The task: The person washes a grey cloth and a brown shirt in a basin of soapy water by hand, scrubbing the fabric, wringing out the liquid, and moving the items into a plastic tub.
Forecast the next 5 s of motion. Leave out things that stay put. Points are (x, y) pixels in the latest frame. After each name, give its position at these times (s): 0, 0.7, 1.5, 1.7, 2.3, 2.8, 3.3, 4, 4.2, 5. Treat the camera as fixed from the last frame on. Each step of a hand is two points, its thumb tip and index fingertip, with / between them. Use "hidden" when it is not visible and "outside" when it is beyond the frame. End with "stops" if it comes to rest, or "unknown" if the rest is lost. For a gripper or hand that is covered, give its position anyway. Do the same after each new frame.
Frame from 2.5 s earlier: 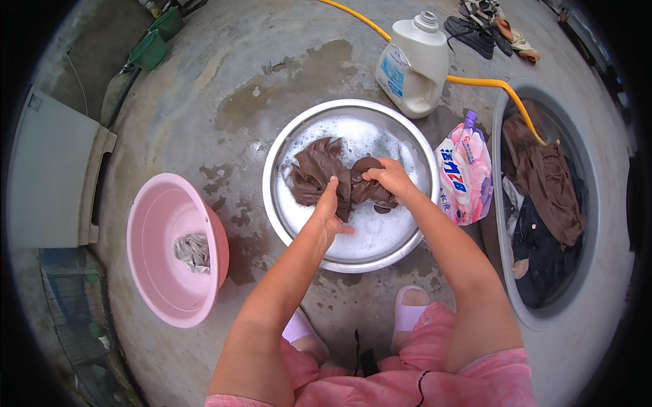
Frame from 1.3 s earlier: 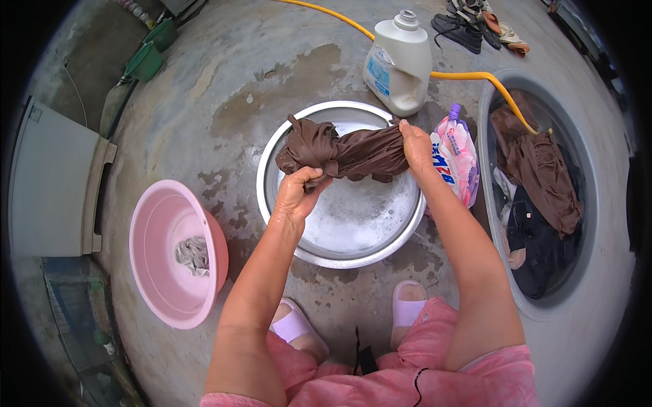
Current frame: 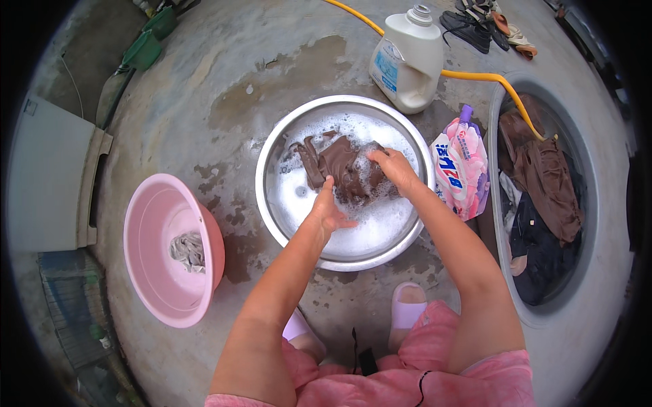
brown shirt: (344, 171) (323, 177) (334, 172) (335, 171) (331, 168) (323, 164) (348, 155) (333, 181) (328, 176) (343, 143)
left hand: (331, 174)/(338, 191) (324, 157)/(338, 152) (300, 163)/(304, 178) (299, 164)/(304, 182) (309, 161)/(328, 174) (315, 151)/(339, 152) (323, 153)/(328, 152) (319, 170)/(316, 186) (327, 173)/(325, 186) (316, 124)/(331, 114)
right hand: (371, 156)/(372, 159) (317, 165)/(334, 163) (372, 168)/(383, 142) (358, 193)/(354, 157) (342, 165)/(341, 166) (299, 184)/(318, 187) (391, 115)/(391, 134) (357, 206)/(364, 168) (357, 205)/(362, 177) (372, 97)/(352, 96)

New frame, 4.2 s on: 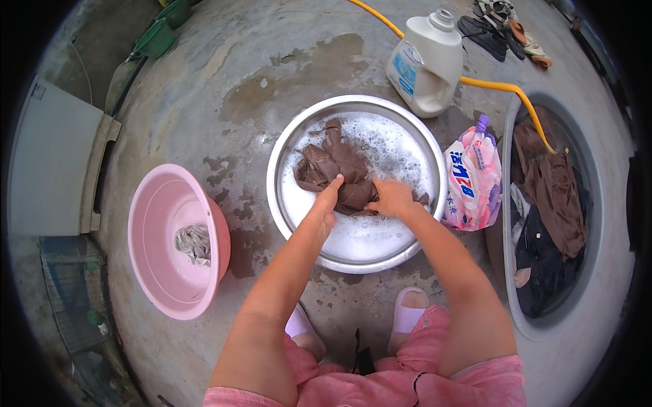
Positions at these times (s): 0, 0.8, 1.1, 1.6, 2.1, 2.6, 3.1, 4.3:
brown shirt: (341, 175) (361, 143) (348, 149) (370, 144) (356, 152) (371, 168) (371, 170) (319, 143)
left hand: (341, 172)/(337, 185) (336, 124)/(351, 115) (344, 148)/(352, 133) (360, 149)/(374, 134) (305, 125)/(341, 130) (396, 161)/(375, 137) (367, 141)/(359, 129) (287, 119)/(314, 115)
right hand: (368, 207)/(375, 179) (397, 102)/(376, 99) (395, 125)/(365, 144) (402, 121)/(385, 120) (396, 112)/(377, 114) (383, 118)/(371, 125) (378, 127)/(371, 135) (345, 347)/(354, 333)

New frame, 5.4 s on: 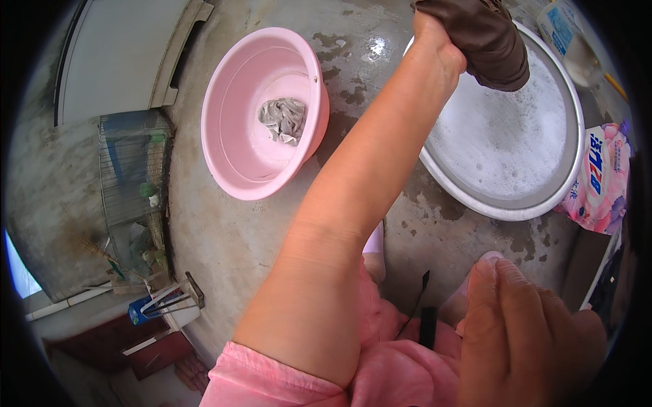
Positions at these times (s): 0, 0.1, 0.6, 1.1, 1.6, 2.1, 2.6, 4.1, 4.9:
brown shirt: (481, 41) (467, 22) (275, 55) (279, 88) stops
left hand: outside outside (233, 41)/(246, 31) (256, 19)/(266, 12) outside (401, 11)/(402, 2) (507, 59)/(508, 53) unknown
right hand: (464, 335)/(478, 314) (475, 332)/(491, 311) (441, 254)/(441, 230) (434, 247)/(427, 223) unknown

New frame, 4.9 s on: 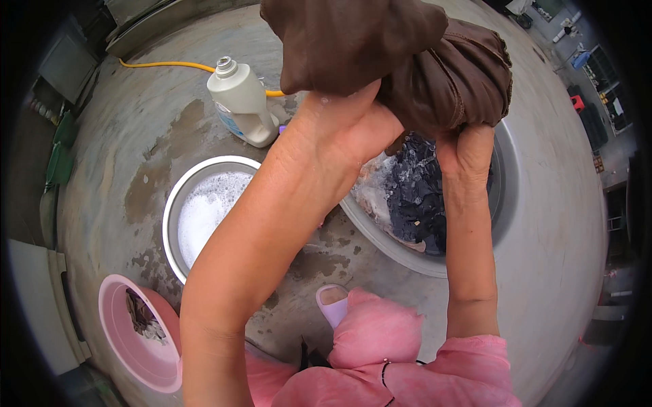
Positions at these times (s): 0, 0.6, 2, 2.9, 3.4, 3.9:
brown garment with elastic waistband: (397, 61) (181, 195) (230, 235) (224, 235) (214, 222) (207, 219)
left hand: outside (159, 182)/(174, 175) (196, 226)/(195, 228) (199, 213)/(208, 207) (167, 218)/(175, 214) (166, 207)/(168, 201)
right hand: (472, 78)/(462, 61) (218, 195)/(220, 185) (215, 213)/(223, 215) (214, 190)/(225, 192) (234, 153)/(241, 162) (211, 170)/(211, 175)

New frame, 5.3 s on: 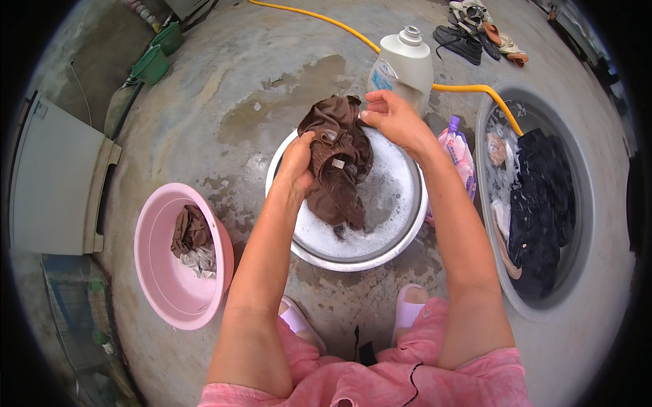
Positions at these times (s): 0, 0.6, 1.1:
brown garment with elastic waistband: (336, 161) (326, 161) (348, 153)
left hand: (312, 132)/(327, 128) (329, 136)/(333, 129) (360, 159)/(352, 136)
right hand: (362, 113)/(365, 102) (335, 114)/(346, 112) (348, 94)/(354, 99)

